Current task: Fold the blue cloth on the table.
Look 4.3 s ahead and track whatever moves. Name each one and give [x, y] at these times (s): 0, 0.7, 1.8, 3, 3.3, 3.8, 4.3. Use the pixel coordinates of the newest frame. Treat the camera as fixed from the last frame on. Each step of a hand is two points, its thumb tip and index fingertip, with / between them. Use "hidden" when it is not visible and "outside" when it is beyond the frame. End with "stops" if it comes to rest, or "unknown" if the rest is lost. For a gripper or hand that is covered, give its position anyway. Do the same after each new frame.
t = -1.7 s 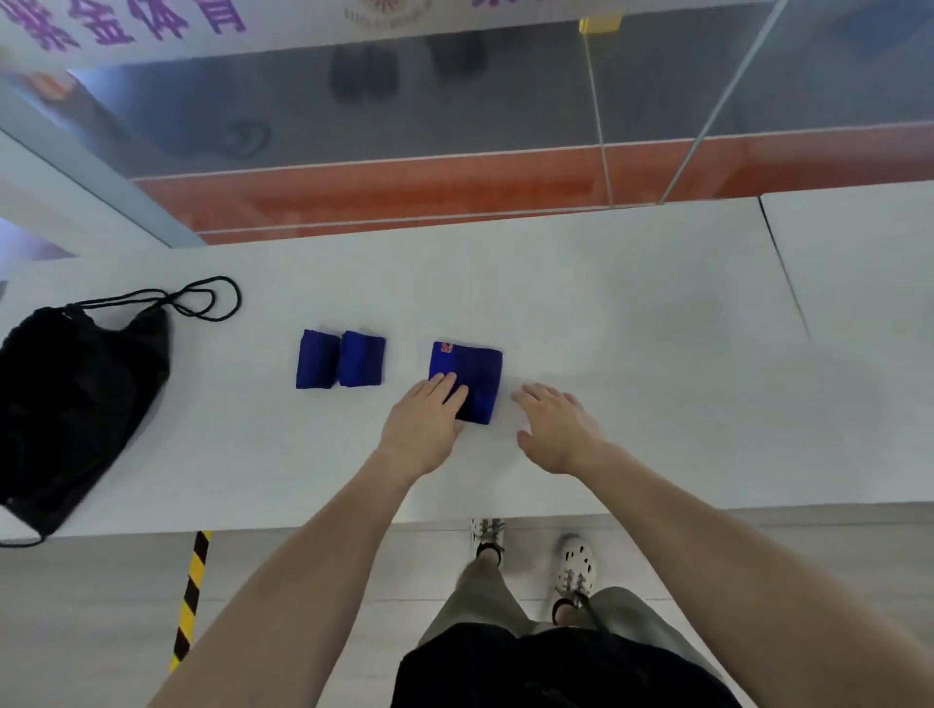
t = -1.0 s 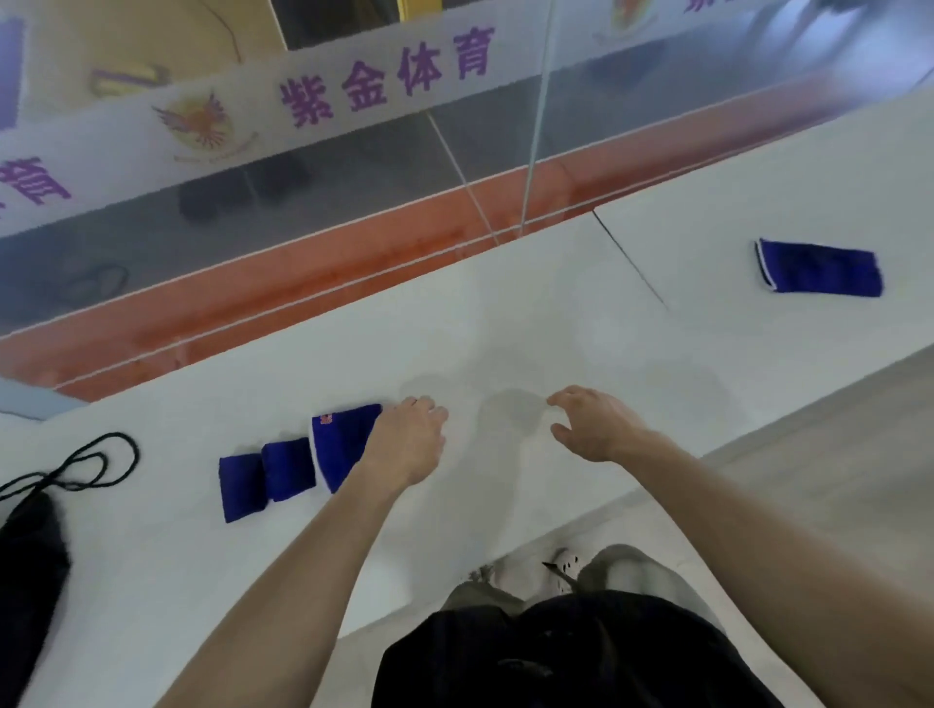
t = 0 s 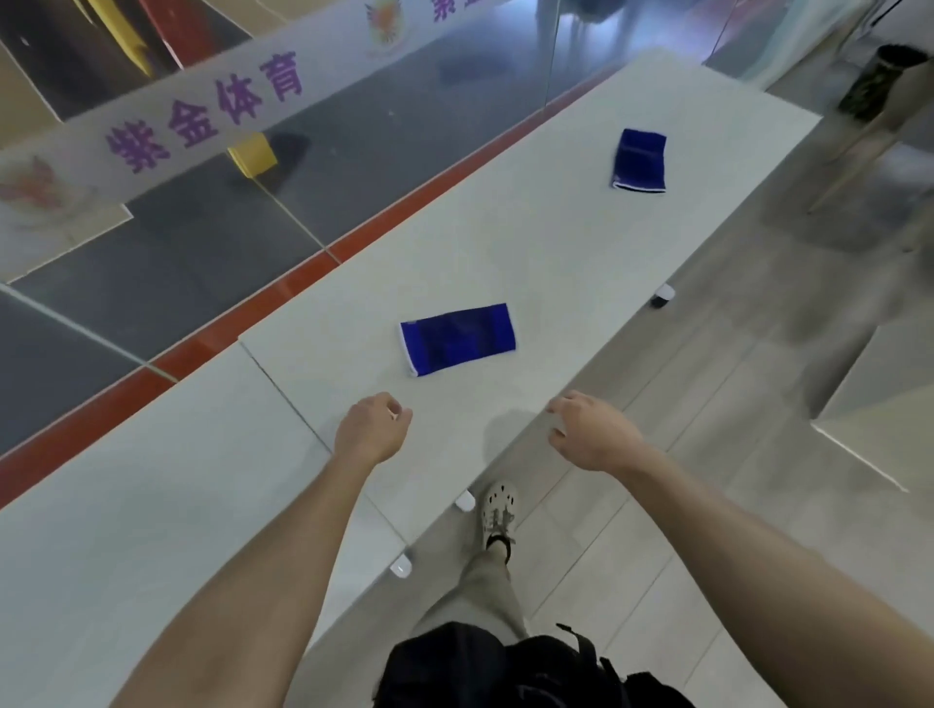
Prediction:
blue cloth sleeve with white trim: [458, 339] [458, 339] [579, 238] [609, 119] [609, 112] [646, 170] [628, 178]
left hand: [406, 411]/[393, 415] [480, 314]/[469, 304] [552, 206]/[540, 195] [607, 132]/[606, 145] [607, 140]/[609, 147] [646, 187]/[618, 191] [625, 199]/[623, 203]
right hand: [556, 429]/[551, 409] [605, 279]/[600, 275] [623, 233]/[621, 242] [645, 91]/[641, 95] [653, 76]/[641, 90] [654, 140]/[638, 130] [627, 143]/[629, 137]

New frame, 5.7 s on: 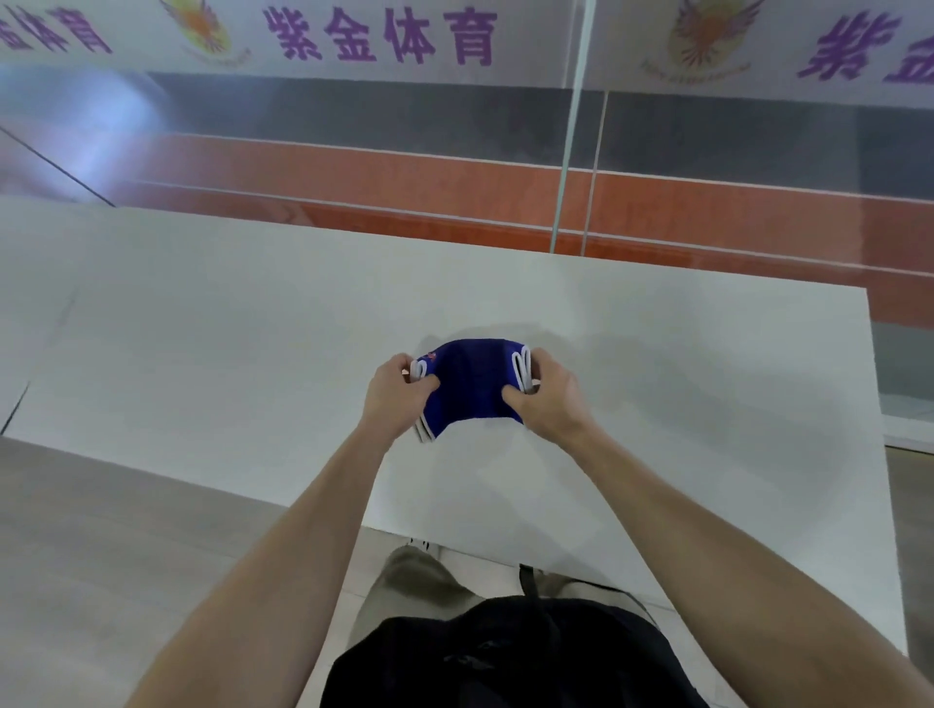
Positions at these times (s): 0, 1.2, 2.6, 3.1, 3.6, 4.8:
blue cloth sleeve with white trim: [473, 381] [259, 357] outside outside outside outside
blue cloth sleeve with white trim: [473, 387] [264, 360] outside outside outside outside
left hand: [431, 383]/[423, 382] [252, 360]/[264, 337] outside outside outside outside
right hand: [511, 391]/[518, 380] [285, 354]/[282, 359] outside outside outside outside

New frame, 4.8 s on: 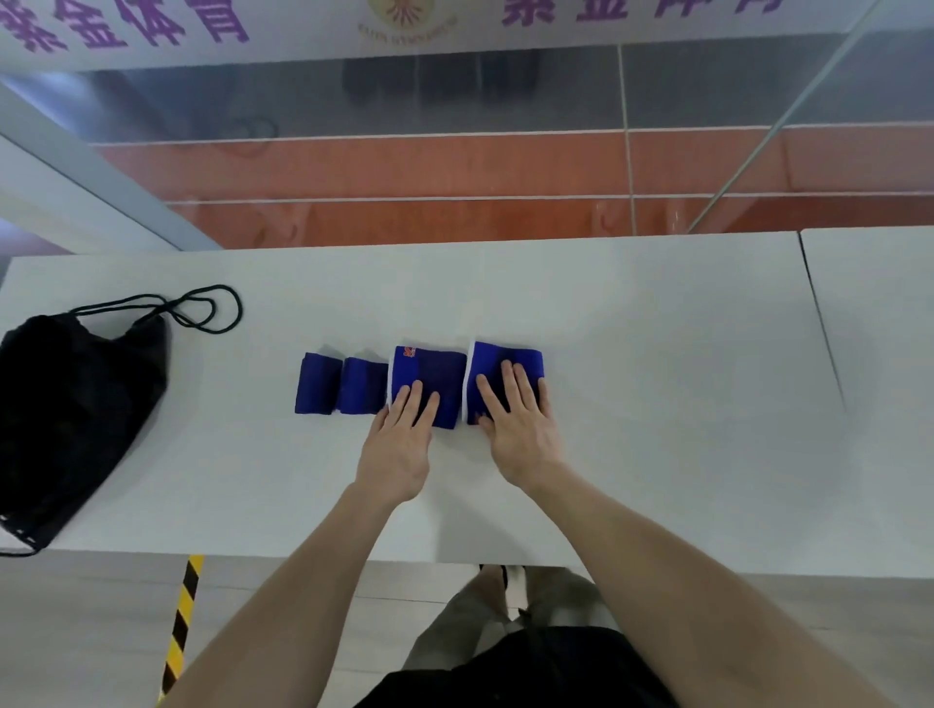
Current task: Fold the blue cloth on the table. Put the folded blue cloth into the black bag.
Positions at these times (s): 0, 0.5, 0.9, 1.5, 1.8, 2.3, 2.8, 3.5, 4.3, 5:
black drawstring bag: [73, 416] [73, 416] [73, 416] [73, 416] [73, 416] [30, 427] [89, 412] [7, 411] [7, 411] [87, 421]
small blue wristband: [318, 384] [318, 384] [318, 384] [318, 384] [318, 384] [318, 384] [318, 384] [332, 395] [228, 349] [126, 413]
small blue wristband: [363, 385] [363, 385] [363, 385] [363, 385] [363, 385] [363, 385] [363, 385] [360, 388] [320, 385] [168, 486]
left hand: [423, 429]/[428, 390] [362, 409]/[362, 389] [327, 410]/[332, 378] [302, 411]/[320, 386] [152, 432]/[167, 426] [2, 417]/outside [105, 414]/[118, 406] [340, 379]/[330, 350] [251, 330]/[243, 318] [161, 399]/[201, 352]
right hand: [484, 413]/[487, 376] [452, 416]/[455, 386] [412, 424]/[428, 393] [371, 432]/[388, 424] [265, 426]/[285, 422] [76, 420]/[135, 362] [219, 393]/[249, 344] [369, 408]/[378, 404] [328, 399]/[341, 400] [182, 479]/[199, 486]

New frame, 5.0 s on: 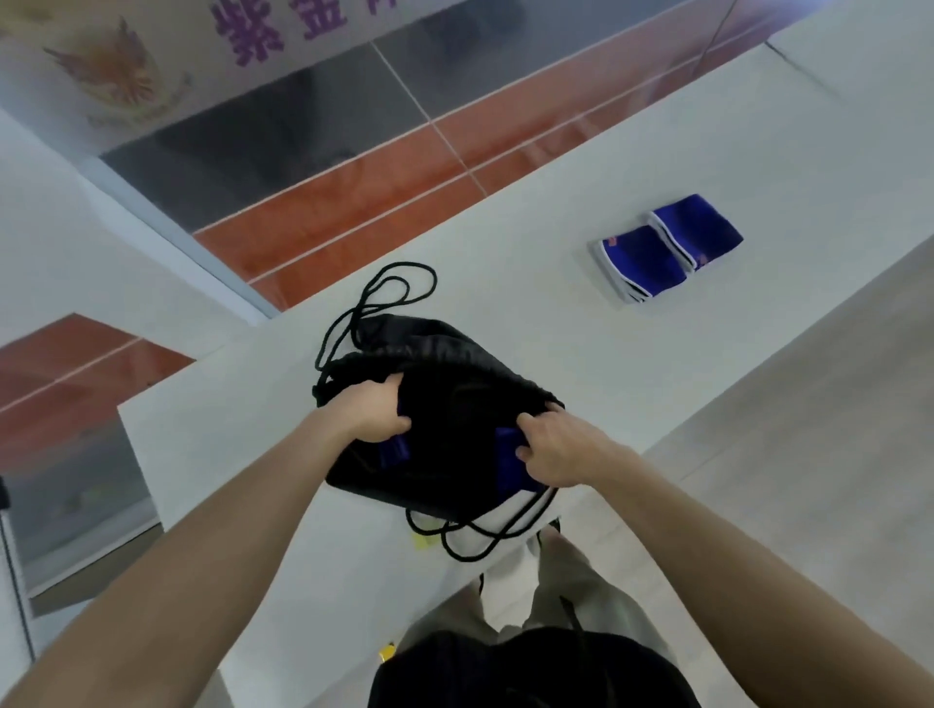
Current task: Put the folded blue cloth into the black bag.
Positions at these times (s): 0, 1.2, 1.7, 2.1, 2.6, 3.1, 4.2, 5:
small blue wristband: [391, 450] [478, 455] [486, 453] [467, 455] stops
small blue wristband: [511, 458] [490, 377] [502, 398] [477, 392] stops
folded blue cloth with white trim: [641, 264] [641, 264] [641, 264] [641, 264] [641, 266] [625, 312] [637, 299] [537, 293]
blue cloth sleeve with white trim: [696, 232] [696, 232] [696, 232] [696, 232] [696, 232] [682, 233] [647, 285] [556, 276]
left hand: [409, 420]/[402, 366] [480, 454]/[461, 422] [482, 456]/[476, 411] [526, 396]/[525, 385] [623, 260]/[607, 238] [620, 316]/[606, 300] [627, 293]/[605, 274] [491, 310]/[472, 310]
right hand: [518, 445]/[530, 445] [505, 381]/[503, 362] [512, 408]/[521, 387] [593, 414]/[588, 403] [688, 331]/[677, 326] [686, 259]/[690, 231] [656, 295]/[667, 287] [547, 300]/[553, 281]

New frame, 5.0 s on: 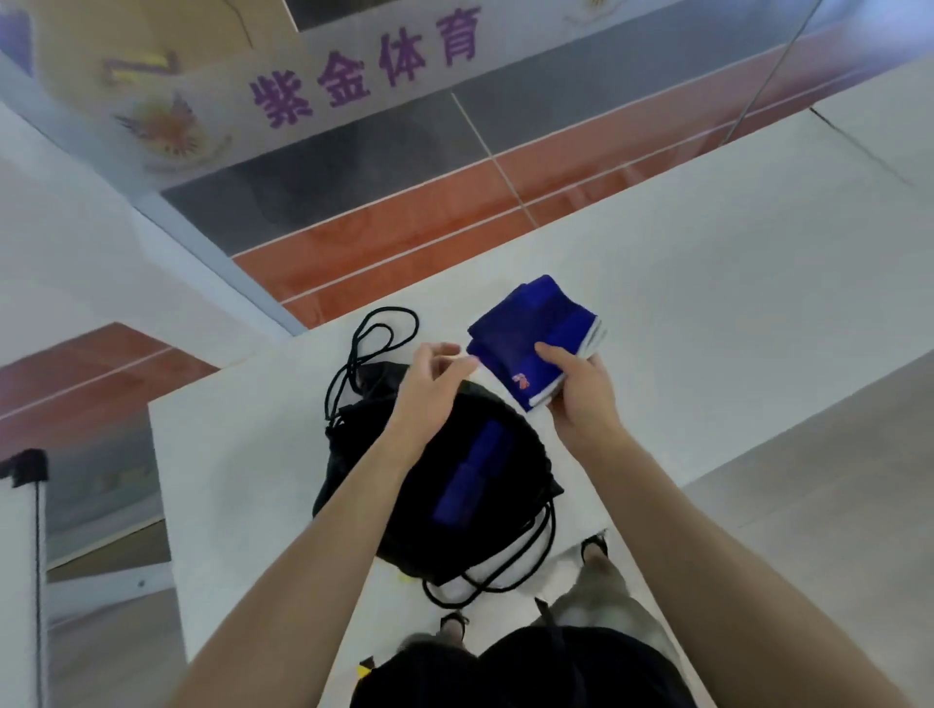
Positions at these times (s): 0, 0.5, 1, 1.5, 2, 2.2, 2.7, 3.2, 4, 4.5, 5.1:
black drawstring bag: [438, 474] [418, 475] [410, 475] stops
folded blue cloth with white trim: [525, 347] [420, 472] [385, 473] [364, 474] [387, 488] [393, 488] [370, 475] [370, 475] [370, 475] [380, 472] [389, 466]
blue cloth sleeve with white trim: [543, 333] [444, 462] [403, 468] [383, 469] [407, 484] [410, 484] [388, 478] [388, 478] hidden hidden hidden
left hand: [477, 360]/[464, 356] [362, 430]/[353, 443] [350, 421]/[360, 437] [347, 467]/[352, 454] [391, 535]/[411, 445] [395, 536]/[411, 429] [397, 539]/[411, 454] [348, 453]/[326, 414] [441, 487]/[434, 485] [440, 516]/[441, 490] [402, 487]/[422, 480]
right hand: [533, 355]/[546, 336] [445, 465]/[471, 466] [409, 474]/[418, 469] [377, 457]/[415, 455] [407, 520]/[436, 438] [408, 520]/[434, 440] [420, 520]/[436, 437] [492, 446]/[533, 412] [521, 440]/[528, 428] [511, 469]/[511, 471] [460, 506]/[442, 495]

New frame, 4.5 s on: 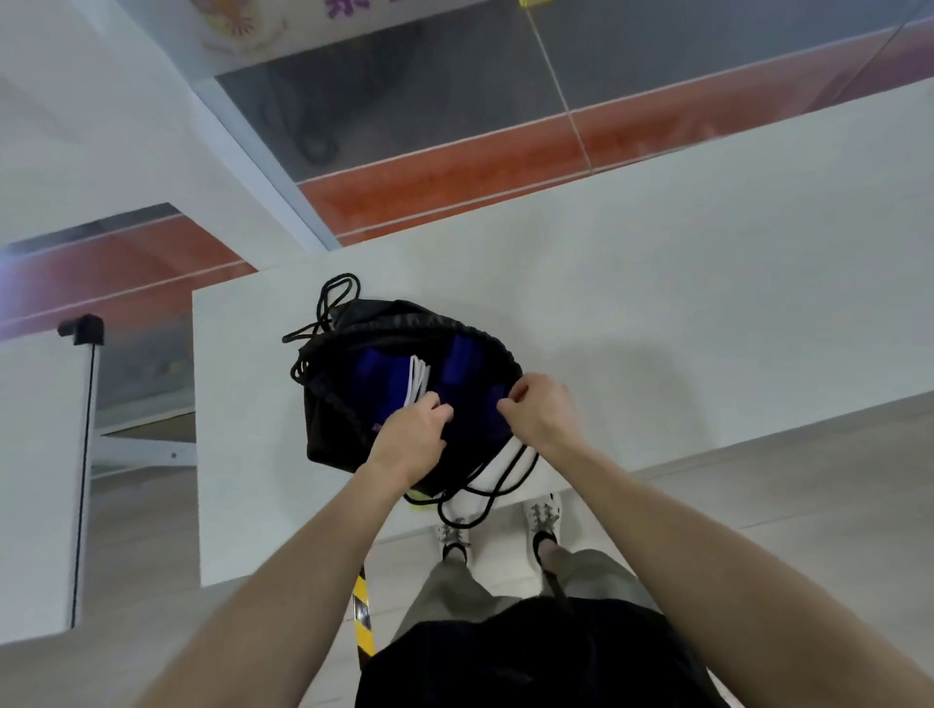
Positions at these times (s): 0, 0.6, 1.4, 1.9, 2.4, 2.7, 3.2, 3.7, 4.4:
black drawstring bag: [409, 397] [412, 395] [395, 390] [439, 374] [454, 365] [452, 344] [463, 331] [473, 356] [487, 300]
folded blue cloth with white trim: [388, 387] [396, 379] [381, 369] [426, 357] [435, 365] [435, 365] hidden hidden hidden
left hand: [438, 439]/[444, 417] [406, 404]/[426, 402] [428, 434]/[469, 407] [494, 414]/[510, 390] [364, 347]/[360, 312] [360, 341]/[362, 349] [300, 238]/[272, 296] [409, 404]/[409, 330] [340, 180]/[308, 246]
right hand: [513, 407]/[514, 410] [458, 432]/[443, 420] [472, 398]/[490, 404] [549, 350]/[545, 354] [546, 308]/[546, 325] [561, 280]/[554, 297] [705, 223]/[738, 288] [550, 353]/[577, 327] [713, 192]/[730, 271]

